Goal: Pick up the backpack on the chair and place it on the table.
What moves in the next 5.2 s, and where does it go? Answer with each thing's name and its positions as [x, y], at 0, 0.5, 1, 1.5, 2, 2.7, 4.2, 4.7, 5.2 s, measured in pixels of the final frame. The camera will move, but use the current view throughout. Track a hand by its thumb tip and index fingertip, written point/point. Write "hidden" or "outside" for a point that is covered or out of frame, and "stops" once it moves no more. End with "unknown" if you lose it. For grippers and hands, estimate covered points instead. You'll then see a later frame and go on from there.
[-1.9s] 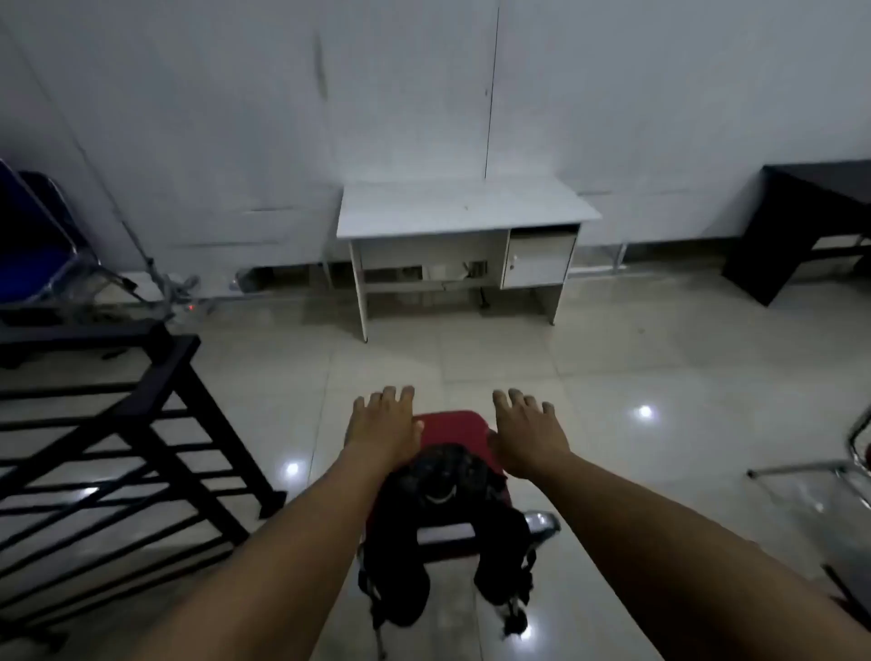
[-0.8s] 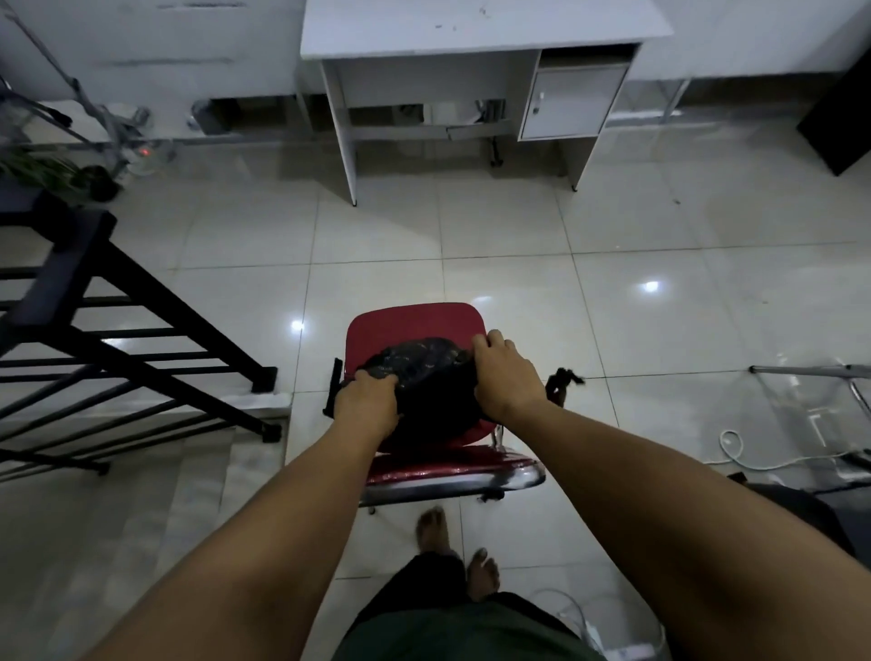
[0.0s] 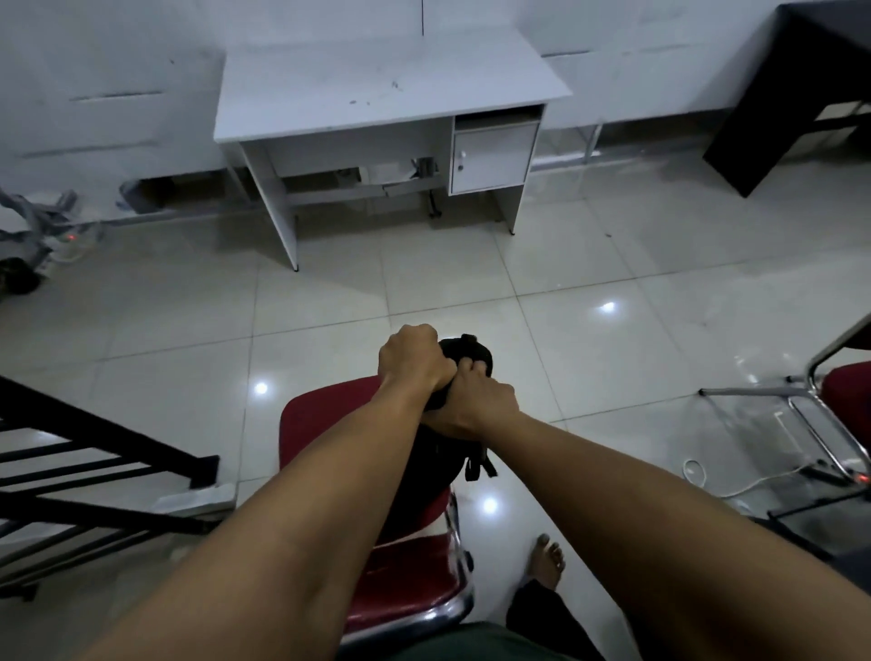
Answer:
black Nike backpack: [438, 443] [579, 332] [612, 225] [595, 139] [582, 29] outside outside outside outside
left hand: [434, 364]/[430, 362] [567, 248]/[553, 258] [564, 190]/[557, 169] [555, 83]/[560, 71] outside outside outside outside outside
right hand: [412, 411]/[464, 365] [574, 281]/[566, 287] [655, 165]/[642, 164] [640, 81]/[627, 79] outside outside outside outside outside

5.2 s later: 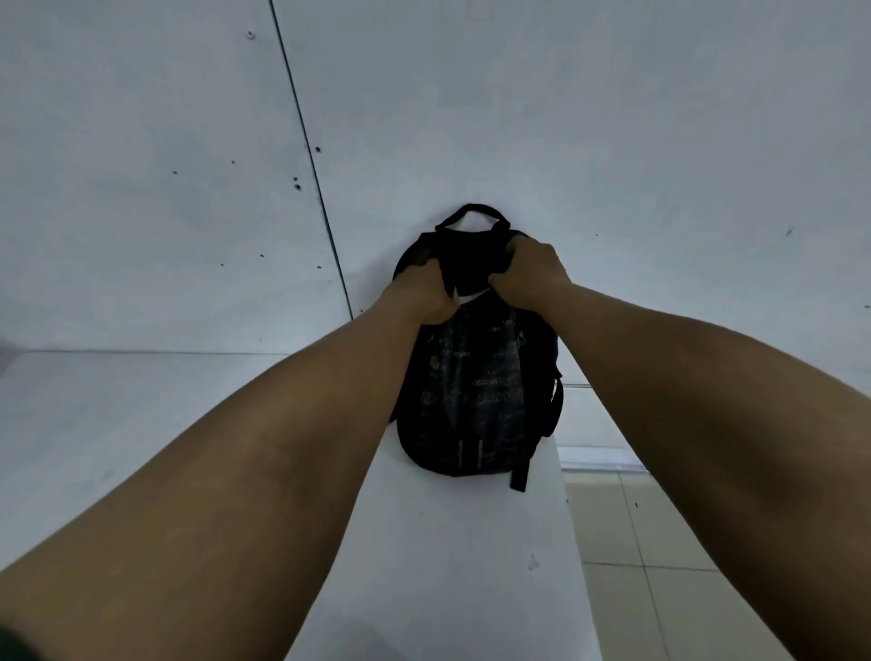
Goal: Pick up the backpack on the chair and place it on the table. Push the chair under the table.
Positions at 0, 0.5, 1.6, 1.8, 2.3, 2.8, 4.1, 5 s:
black Nike backpack: [476, 357] [479, 329] stops
left hand: [457, 303]/[441, 274] [410, 393]/[393, 386] outside outside unknown
right hand: [499, 272]/[510, 251] [430, 386]/[450, 380] outside outside unknown

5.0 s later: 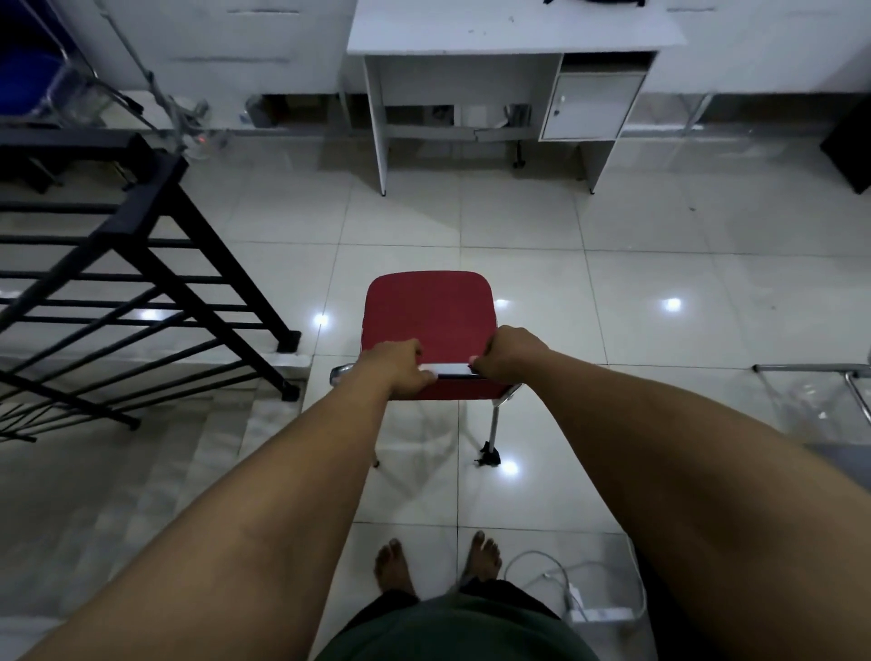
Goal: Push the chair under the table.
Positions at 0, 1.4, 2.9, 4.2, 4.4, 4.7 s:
red chair with chrome frame: [429, 343] [428, 338] [444, 258] [452, 201] [454, 190] [457, 179]
left hand: [435, 377]/[419, 355] [366, 357]/[381, 347] [411, 229]/[418, 220] [422, 138]/[431, 135] [427, 123]/[436, 121] [432, 108]/[439, 105]
right hand: [468, 361]/[487, 357] [466, 362]/[448, 354] [486, 221]/[472, 219] [484, 140]/[477, 136] [489, 129]/[481, 124] [490, 114]/[485, 110]

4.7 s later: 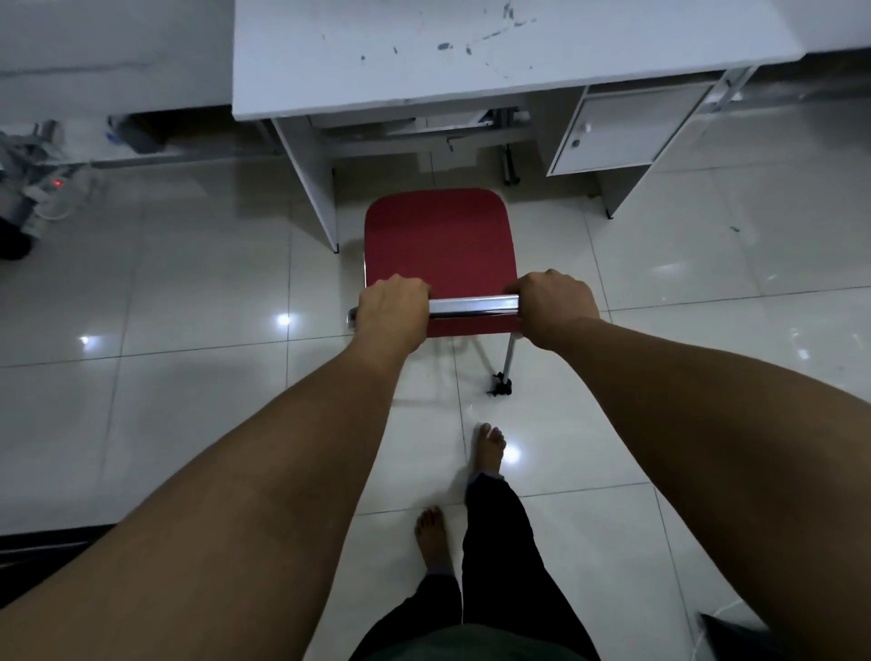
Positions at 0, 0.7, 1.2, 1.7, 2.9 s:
red chair with chrome frame: [441, 270] [465, 153] [457, 120] [450, 87] [456, 86]
left hand: [413, 317]/[424, 300] [424, 198]/[433, 186] [422, 155]/[435, 148] [421, 111]/[429, 102] [413, 88]/[416, 84]
right hand: [522, 318]/[510, 304] [521, 189]/[505, 187] [516, 154]/[497, 144] [508, 110]/[486, 95] [498, 95]/[500, 82]

